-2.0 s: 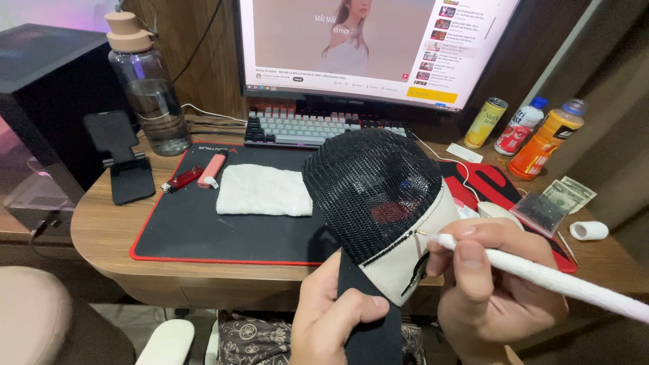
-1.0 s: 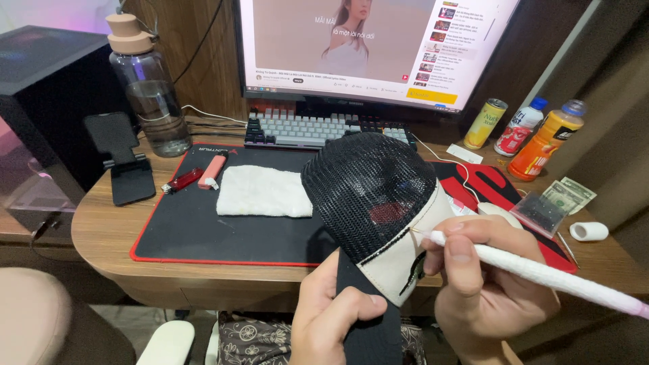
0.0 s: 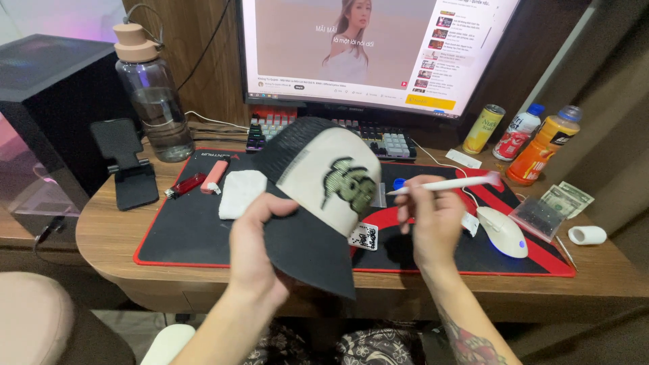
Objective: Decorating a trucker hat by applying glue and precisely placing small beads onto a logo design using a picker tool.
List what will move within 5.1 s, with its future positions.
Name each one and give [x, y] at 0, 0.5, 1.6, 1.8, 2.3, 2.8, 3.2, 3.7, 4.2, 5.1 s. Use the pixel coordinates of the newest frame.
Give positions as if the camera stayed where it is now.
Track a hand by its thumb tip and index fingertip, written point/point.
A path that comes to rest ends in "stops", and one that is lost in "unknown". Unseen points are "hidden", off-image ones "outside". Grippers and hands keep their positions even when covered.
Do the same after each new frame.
black and white trucker hat: [316, 198] [281, 182] [288, 185] [288, 184] [298, 190] [383, 237] stops
white bead picker pen: [446, 185] [391, 200] [383, 207] [383, 206] [427, 189] [538, 253] [545, 260] stops
left hand: [288, 203]/[292, 210] [255, 193]/[255, 180] [265, 195]/[255, 186] [266, 194]/[256, 183] [278, 208]/[276, 194] [378, 290]/[392, 260] [385, 307]/[399, 269] [386, 308]/[390, 257] stops
right hand: [413, 185]/[408, 187] [370, 212]/[371, 217] [363, 223]/[364, 228] [361, 223]/[363, 228] [402, 194]/[399, 200] [472, 229]/[460, 231] [482, 230]/[453, 245] [484, 234]/[468, 242] [485, 234]/[474, 241] [475, 228]/[449, 245]

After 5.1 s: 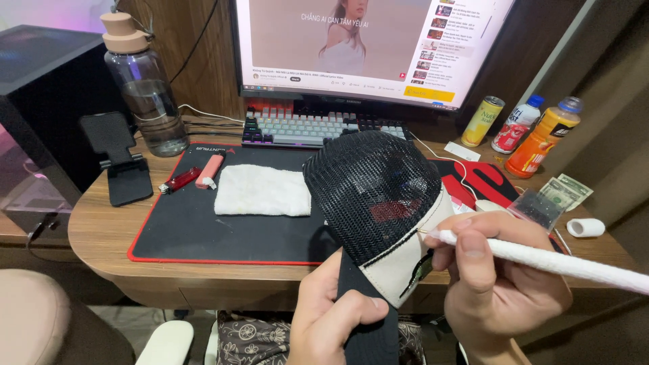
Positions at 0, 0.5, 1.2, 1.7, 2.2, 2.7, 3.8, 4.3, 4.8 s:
black and white trucker hat: [377, 229] [376, 225] [245, 164] [267, 172] [275, 176] [279, 177] [370, 220] stops
white bead picker pen: [542, 260] [548, 238] [391, 192] [377, 198] [376, 198] [376, 198] [543, 253] [540, 254] [537, 253]
left hand: [381, 306]/[389, 255] [375, 296]/[390, 262] [217, 179]/[222, 164] [239, 190]/[233, 169] [245, 199]/[240, 182] [248, 203]/[245, 182] [371, 302]/[384, 260] [370, 303]/[367, 247] [371, 304]/[370, 245]
right hand: [472, 225]/[446, 242] [489, 219]/[483, 222] [370, 200]/[368, 205] [355, 213]/[355, 217] [355, 214]/[355, 220] [355, 213]/[356, 218] [478, 226]/[466, 229] [473, 226]/[462, 225] [467, 221]/[447, 232]

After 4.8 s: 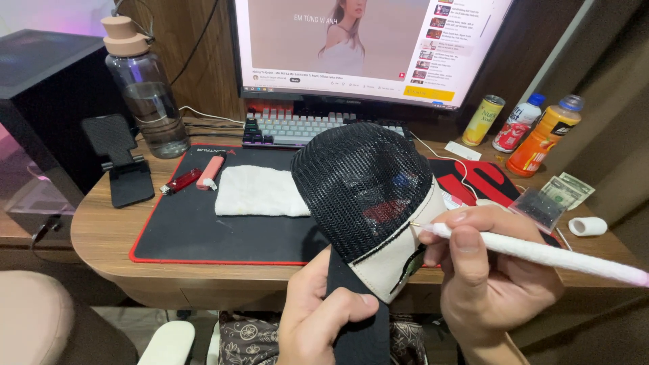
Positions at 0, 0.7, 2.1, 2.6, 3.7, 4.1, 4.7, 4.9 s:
black and white trucker hat: [366, 223] [367, 223] [299, 194] [256, 185] [380, 256] [367, 250] [370, 247] [373, 249]
white bead picker pen: [535, 252] [535, 247] [444, 191] [382, 231] hidden hidden hidden hidden
metal tweezers: [430, 227] [430, 227] [430, 227] [430, 227] [571, 248] [492, 212] [486, 229] [502, 252]
left hand: [371, 304]/[369, 246] [367, 298]/[377, 271] [253, 195]/[265, 189] [211, 185]/[218, 174] [334, 297]/[356, 271] [336, 281]/[334, 272] [333, 271]/[332, 263] [330, 279]/[336, 268]
right hand: [465, 221]/[445, 232] [463, 216]/[456, 218] [425, 176]/[422, 164] [435, 210]/[426, 209] [560, 250]/[555, 239] [465, 234]/[474, 211] [464, 234]/[446, 227] [476, 255]/[462, 237]

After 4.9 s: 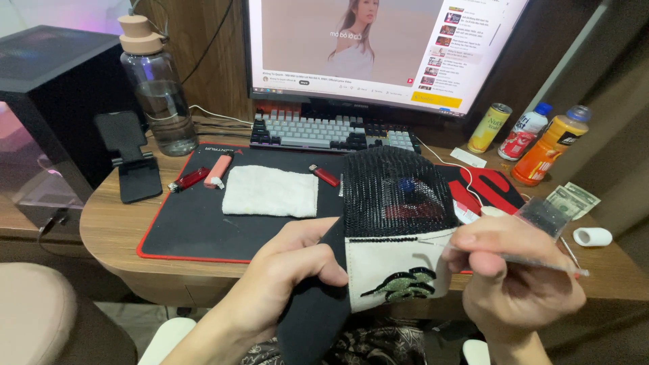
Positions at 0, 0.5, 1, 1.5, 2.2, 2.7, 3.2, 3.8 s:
black and white trucker hat: [381, 249] [386, 258] [390, 263] [391, 267] stops
metal tweezers: [507, 258] [508, 291] [521, 291] [520, 302] [520, 301] [518, 304] [493, 324] [486, 320]
left hand: [339, 278]/[345, 268] [340, 291]/[367, 269] [341, 300]/[349, 289] [339, 306]/[336, 294] [339, 304]/[341, 293] [339, 307]/[338, 292] [345, 307]/[342, 296] [347, 315]/[331, 301]
right hand: [484, 258]/[469, 241] [478, 291]/[468, 266] [492, 295]/[477, 269] [484, 304]/[474, 277] [483, 303]/[473, 275] [484, 307]/[473, 278] [461, 324]/[462, 302] [451, 318]/[454, 292]

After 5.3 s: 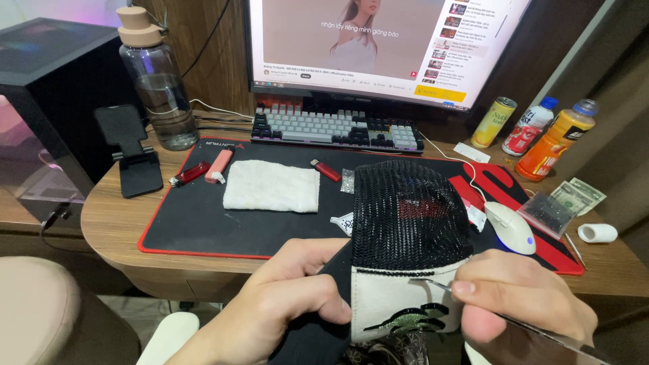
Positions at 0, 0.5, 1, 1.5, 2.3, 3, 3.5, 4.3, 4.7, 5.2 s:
black and white trucker hat: [393, 269] [393, 267] [397, 272] [409, 276] [412, 275] [409, 274] stops
metal tweezers: [507, 317] [514, 310] [501, 222] [477, 223] [502, 239] [490, 242] [499, 245] [505, 249] [501, 247] [499, 246]
left hand: [346, 311]/[338, 301] [346, 309]/[356, 296] [357, 280]/[364, 270] [375, 296]/[388, 272] [377, 303]/[393, 285] [374, 303]/[393, 269] [372, 301]/[393, 278] [370, 301]/[393, 280] [371, 301]/[386, 287] [370, 302]/[385, 285]
right hand: [471, 320]/[459, 286] [469, 307]/[464, 278] [481, 222]/[464, 224] [455, 232]/[441, 233] [485, 250]/[463, 244] [474, 252]/[455, 245] [487, 253]/[467, 244] [484, 262]/[463, 247] [485, 255]/[464, 245] [481, 256]/[461, 244]

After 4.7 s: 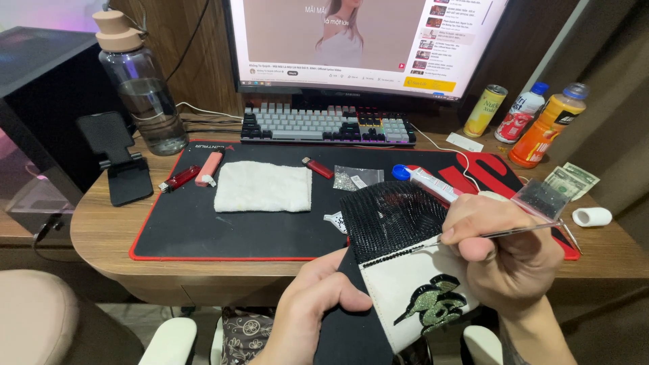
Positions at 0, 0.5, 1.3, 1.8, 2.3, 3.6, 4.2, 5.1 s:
metal tweezers: [487, 236] [484, 235] [490, 230] [484, 232] [489, 230] [472, 251] [470, 249] [464, 244]
left hand: [359, 298]/[374, 283] [358, 299]/[374, 281] [354, 297]/[374, 275] [354, 296]/[375, 273] [353, 297]/[371, 277] [361, 303]/[372, 289] [360, 301]/[364, 292] [356, 297]/[356, 290]
right hand: [470, 246]/[451, 236] [465, 247]/[448, 236] [473, 240]/[456, 232] [470, 242]/[451, 233] [481, 240]/[459, 231] [448, 262]/[434, 249] [449, 261]/[435, 247] [444, 255]/[428, 244]

